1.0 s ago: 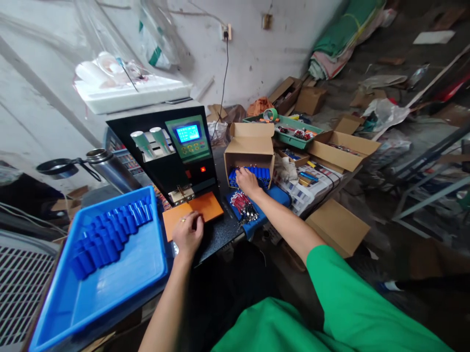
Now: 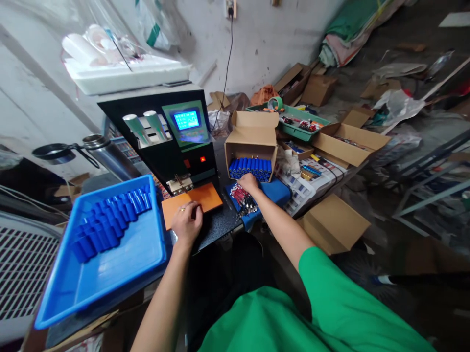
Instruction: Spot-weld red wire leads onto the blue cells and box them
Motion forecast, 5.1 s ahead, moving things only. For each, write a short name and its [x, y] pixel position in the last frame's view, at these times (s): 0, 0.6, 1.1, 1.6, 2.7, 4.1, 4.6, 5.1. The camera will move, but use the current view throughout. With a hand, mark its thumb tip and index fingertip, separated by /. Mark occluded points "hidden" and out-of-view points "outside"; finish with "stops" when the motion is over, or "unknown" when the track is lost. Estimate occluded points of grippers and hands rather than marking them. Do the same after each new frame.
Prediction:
blue cylindrical cell: hidden hidden hidden hidden [155, 215] [187, 202] stops
red wire lead: hidden [241, 176] [205, 218] [185, 228] hidden hidden hidden hidden
black wire lead: hidden hidden [205, 204] [192, 217] [197, 202] [195, 195] [196, 195] [198, 197]
left hand: [199, 206]/[199, 204] [201, 207]/[201, 204] [203, 218]/[203, 219] [178, 226]/[182, 227] [168, 213]/[162, 207] [196, 202]/[193, 198] stops
right hand: [238, 180]/[238, 184] [238, 171]/[239, 173] [201, 204]/[204, 207] [185, 220]/[191, 220] [192, 203]/[198, 205] [191, 195]/[192, 198] [191, 195]/[192, 197] [195, 198]/[199, 202]

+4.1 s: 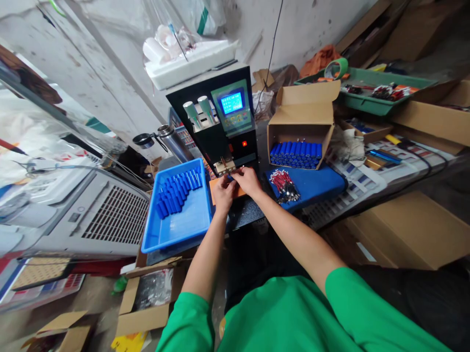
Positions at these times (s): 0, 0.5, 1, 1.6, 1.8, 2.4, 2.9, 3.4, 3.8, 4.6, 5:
red wire lead: hidden hidden hidden hidden hidden [232, 190] [233, 185] [239, 179] [240, 177] [236, 175] [234, 175]
left hand: [236, 179]/[233, 176] [236, 180]/[234, 176] [236, 179]/[234, 176] [228, 193]/[228, 190] [231, 197]/[232, 196] [233, 188]/[234, 192] [235, 182]/[234, 187] [238, 189]/[239, 178] [236, 187]/[234, 178] [235, 181]/[235, 178] [234, 181]/[235, 178]
right hand: [232, 173]/[232, 176] [231, 173]/[232, 175] [235, 176]/[238, 180] [236, 175]/[244, 182] [236, 175]/[244, 182] [234, 182]/[238, 184] [236, 182]/[237, 184] [240, 176]/[242, 181] [240, 173]/[244, 179] [236, 173]/[240, 178] [233, 173]/[235, 177]

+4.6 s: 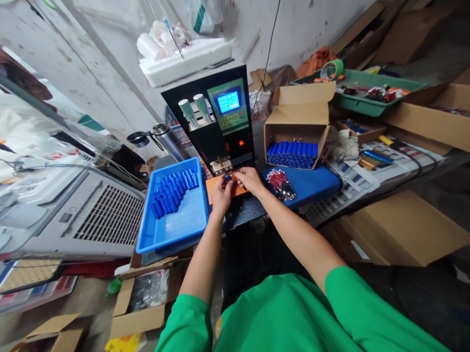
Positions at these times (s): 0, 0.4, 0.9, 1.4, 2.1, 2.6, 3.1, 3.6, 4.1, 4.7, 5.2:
blue cylindrical cell: [228, 179] [228, 178] [228, 179] [228, 179] [227, 179] [233, 180] [277, 143] [271, 147] hidden hidden hidden
right hand: [232, 172]/[237, 178] [229, 173]/[231, 176] [229, 173]/[231, 177] [229, 174]/[230, 176] [231, 179]/[231, 178] [234, 177]/[234, 181] [276, 142]/[277, 135] [276, 148]/[272, 149] [285, 160]/[281, 164] [279, 168]/[283, 173] [287, 164]/[291, 166]

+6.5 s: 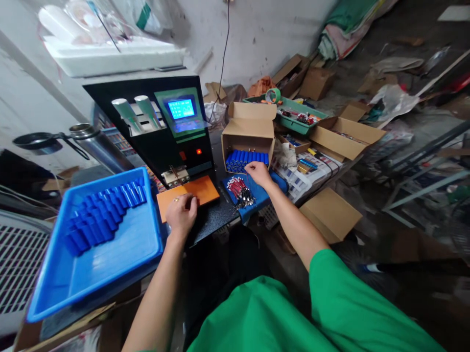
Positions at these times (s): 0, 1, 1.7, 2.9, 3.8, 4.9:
blue cylindrical cell: hidden hidden hidden [135, 233] [185, 196] [184, 197]
red wire lead: [248, 169] [194, 207] [194, 223] hidden hidden hidden
black wire lead: [250, 168] [221, 190] [205, 216] [219, 225] [193, 188] [191, 189]
left hand: [195, 198]/[193, 197] [198, 207]/[199, 204] [201, 220]/[202, 224] [141, 236]/[135, 228] [190, 198]/[190, 193] [189, 198]/[189, 194]
right hand: [246, 168]/[244, 170] [216, 189]/[216, 191] [197, 219]/[202, 220] [216, 222]/[221, 222] [190, 186]/[192, 190] [186, 187]/[189, 191]

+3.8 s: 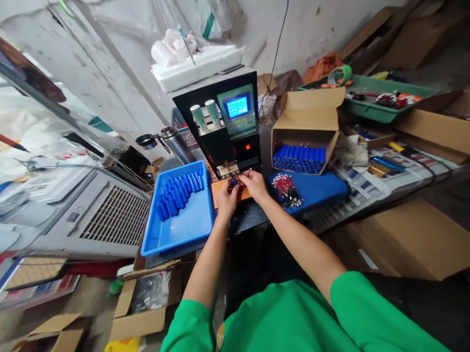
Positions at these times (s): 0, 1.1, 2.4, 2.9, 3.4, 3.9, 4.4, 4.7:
red wire lead: hidden hidden [232, 197] [237, 191] [244, 181] [245, 177] [241, 177] [239, 177]
left hand: [238, 185]/[237, 180] [237, 185]/[236, 181] [238, 196]/[239, 197] [237, 193]/[237, 196] [241, 195]/[242, 184] [239, 186]/[239, 186] [238, 185]/[238, 183] [238, 184]/[239, 181]
right hand: [238, 175]/[239, 178] [235, 175]/[237, 179] [239, 176]/[248, 184] [237, 191]/[238, 192] [243, 179]/[246, 184] [243, 174]/[248, 180] [241, 174]/[245, 182] [238, 174]/[240, 180]

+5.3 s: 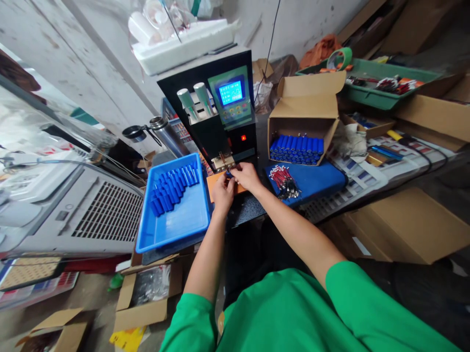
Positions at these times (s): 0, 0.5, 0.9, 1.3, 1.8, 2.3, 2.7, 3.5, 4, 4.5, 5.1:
blue cylindrical cell: [228, 175] [229, 176] [229, 177] [229, 175] [232, 176] [273, 141] [272, 142] hidden hidden hidden hidden
red wire lead: hidden hidden hidden hidden hidden hidden hidden hidden [292, 159] [309, 139] [247, 189]
black wire lead: hidden hidden hidden hidden hidden hidden hidden hidden hidden [312, 142] [264, 175]
left hand: [233, 178]/[233, 174] [233, 178]/[234, 176] [233, 178]/[233, 176] [233, 178]/[234, 177] [233, 181]/[234, 174] [236, 178]/[234, 176] [235, 178]/[233, 176] [236, 177]/[234, 175] [237, 177]/[234, 175] [237, 177]/[234, 175] [248, 187]/[248, 184]
right hand: [230, 169]/[232, 173] [230, 170]/[233, 173] [230, 169]/[232, 174] [237, 172]/[238, 175] [230, 179]/[231, 177] [269, 140]/[269, 134] [270, 143]/[269, 142] [286, 163]/[284, 161] [294, 155]/[291, 156] [302, 135]/[302, 138] [265, 166]/[268, 168]

